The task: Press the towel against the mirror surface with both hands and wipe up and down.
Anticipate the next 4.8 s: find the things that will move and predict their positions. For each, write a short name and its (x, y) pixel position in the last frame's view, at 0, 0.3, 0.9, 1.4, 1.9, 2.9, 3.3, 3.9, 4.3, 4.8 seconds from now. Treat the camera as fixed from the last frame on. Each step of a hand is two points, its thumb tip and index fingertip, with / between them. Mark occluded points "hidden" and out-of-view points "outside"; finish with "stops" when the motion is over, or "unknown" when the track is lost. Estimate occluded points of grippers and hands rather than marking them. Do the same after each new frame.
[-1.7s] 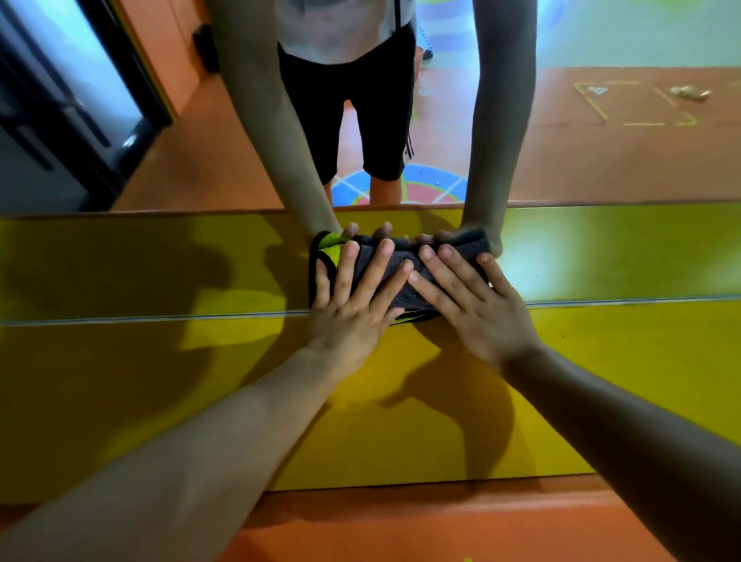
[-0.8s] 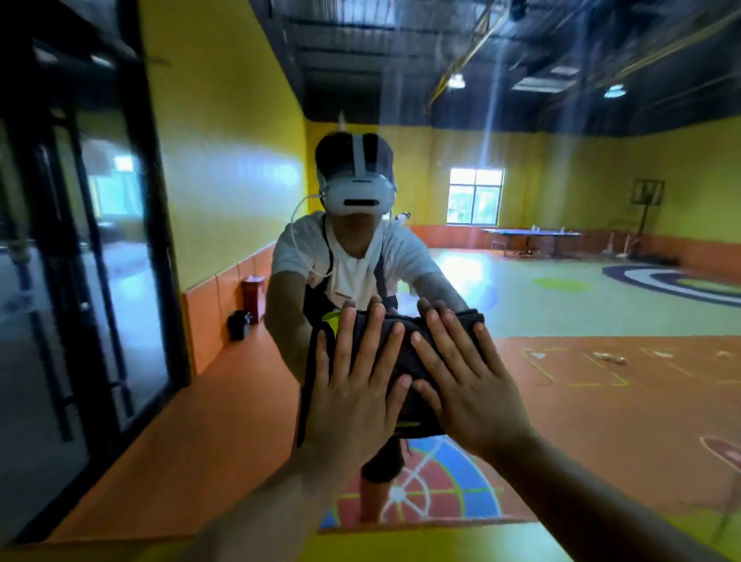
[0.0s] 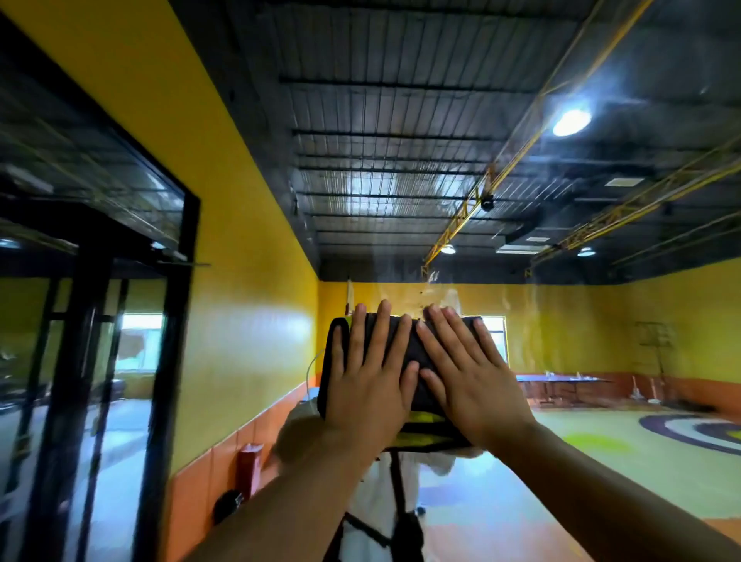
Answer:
dark gray and yellow towel: (403, 382) (403, 305) (413, 189) (440, 194) (488, 199) (504, 293) (518, 338) (543, 447) outside outside
left hand: (410, 359)/(399, 316) (410, 284)/(400, 246) (414, 163)/(408, 126) (437, 166)/(434, 132) (488, 156)/(475, 128) (515, 265)/(505, 229) (526, 315)/(511, 274) (537, 428)/(524, 382) (546, 553)/(537, 495) outside
right hand: (429, 365)/(428, 321) (427, 288)/(427, 250) (429, 169)/(427, 135) (454, 169)/(455, 137) (507, 159)/(508, 133) (526, 270)/(525, 235) (536, 319)/(536, 280) (548, 434)/(546, 388) (557, 561)/(551, 496) outside

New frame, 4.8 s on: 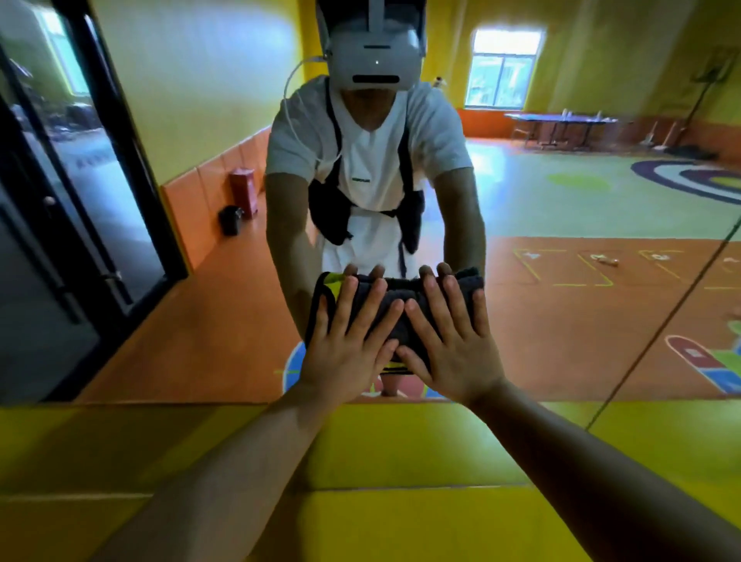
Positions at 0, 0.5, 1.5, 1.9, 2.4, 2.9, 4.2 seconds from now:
dark gray and yellow towel: (396, 326) (387, 417) (437, 471) (464, 427) (520, 265) outside hidden
left hand: (397, 337)/(395, 293) (388, 437)/(386, 405) (437, 484)/(439, 462) (468, 439)/(470, 407) (528, 264)/(538, 205) outside unknown
right hand: (400, 342)/(409, 292) (391, 433)/(396, 403) (461, 481)/(446, 468) (489, 431)/(478, 411) (541, 269)/(553, 217) outside unknown

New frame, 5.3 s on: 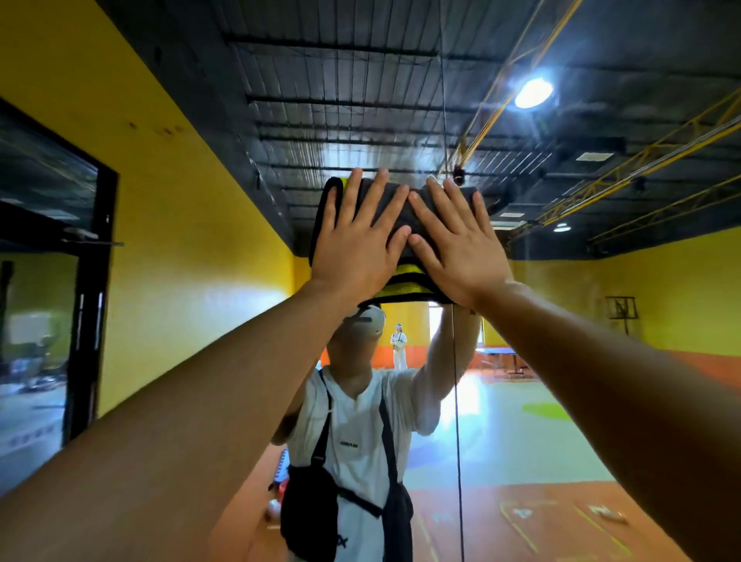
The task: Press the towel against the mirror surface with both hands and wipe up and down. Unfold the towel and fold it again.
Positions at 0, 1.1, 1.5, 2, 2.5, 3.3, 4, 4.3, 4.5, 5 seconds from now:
dark gray and yellow towel: (401, 241) outside outside outside outside outside outside (61, 233) (78, 147) (135, 106)
left hand: (403, 226)/(398, 185) outside outside outside outside outside outside (9, 191)/(39, 190) (10, 89)/(50, 83) (119, 83)/(120, 53)
right hand: (415, 236)/(416, 193) outside outside outside outside outside (47, 333)/(32, 325) (117, 221)/(109, 204) (106, 105)/(122, 102) (124, 92)/(150, 61)

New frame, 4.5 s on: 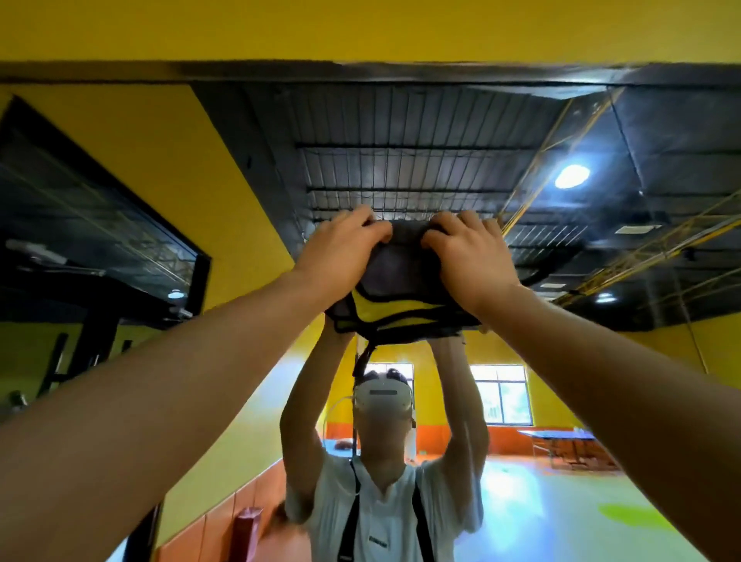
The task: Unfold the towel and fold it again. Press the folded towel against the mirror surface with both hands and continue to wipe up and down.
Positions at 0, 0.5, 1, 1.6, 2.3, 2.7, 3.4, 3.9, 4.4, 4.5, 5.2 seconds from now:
dark gray and yellow towel: (401, 279) (403, 239) (402, 301) outside outside outside hidden outside outside outside (707, 283)
left hand: (373, 242)/(383, 233) (402, 224)/(395, 201) (404, 291)/(401, 259) outside/(425, 547) outside unknown
right hand: (442, 251)/(431, 244) (409, 231)/(416, 206) (414, 305)/(417, 267) outside/(449, 553) outside unknown

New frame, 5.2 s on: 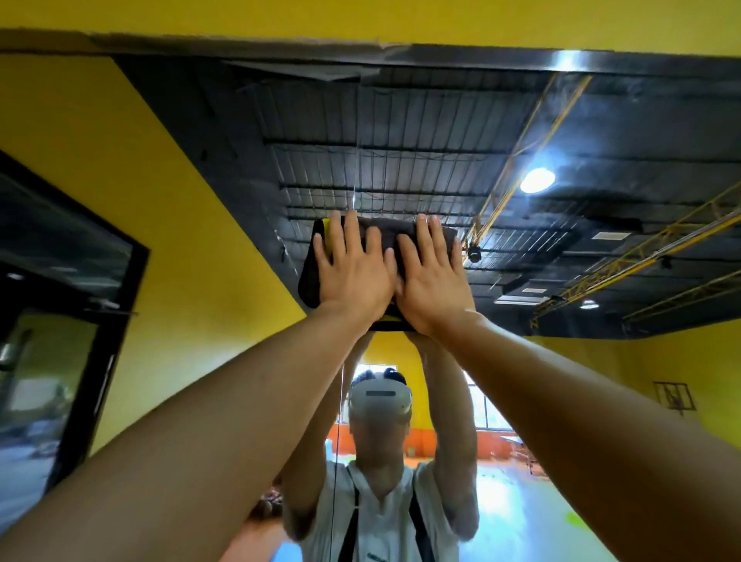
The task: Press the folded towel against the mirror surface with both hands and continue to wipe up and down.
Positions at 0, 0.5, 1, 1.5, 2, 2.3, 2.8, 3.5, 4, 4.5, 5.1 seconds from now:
dark gray and yellow towel: (386, 270) (379, 293) (389, 391) (383, 532) outside outside outside outside outside outside (455, 491)
left hand: (386, 249)/(368, 229) (377, 273)/(373, 237) (387, 378)/(383, 332) (381, 528)/(376, 461) outside outside outside unknown
right hand: (394, 260)/(401, 232) (389, 283)/(390, 246) (404, 386)/(405, 341) (403, 528)/(405, 471) outside outside outside unknown

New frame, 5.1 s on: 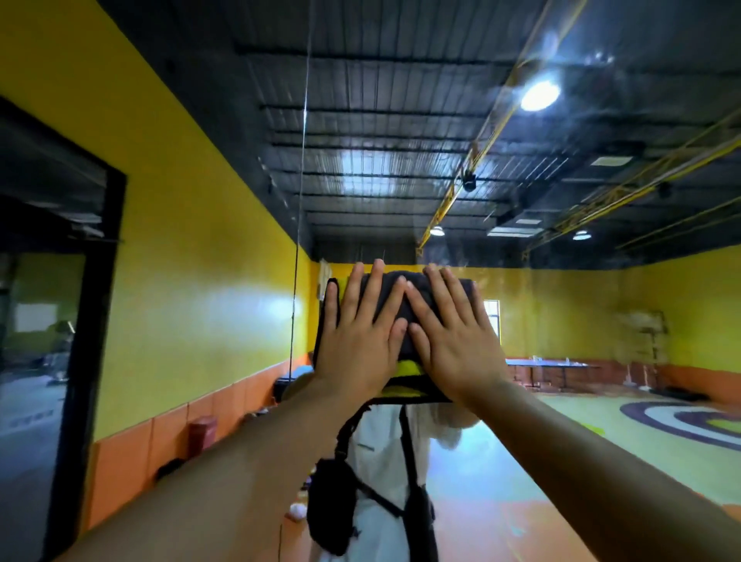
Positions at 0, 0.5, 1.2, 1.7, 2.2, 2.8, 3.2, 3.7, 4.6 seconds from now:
dark gray and yellow towel: (398, 337) (407, 197) (468, 201) (473, 217) (479, 314) (492, 464) outside outside outside
left hand: (399, 318)/(395, 280) (404, 171)/(401, 136) (471, 184)/(463, 144) (473, 196)/(464, 159) (481, 304)/(475, 261) (487, 461)/(478, 410) outside outside outside
right hand: (416, 325)/(414, 284) (420, 177)/(418, 145) (489, 186)/(485, 153) (489, 194)/(500, 155) (497, 303)/(500, 262) (504, 462)/(506, 413) outside outside outside

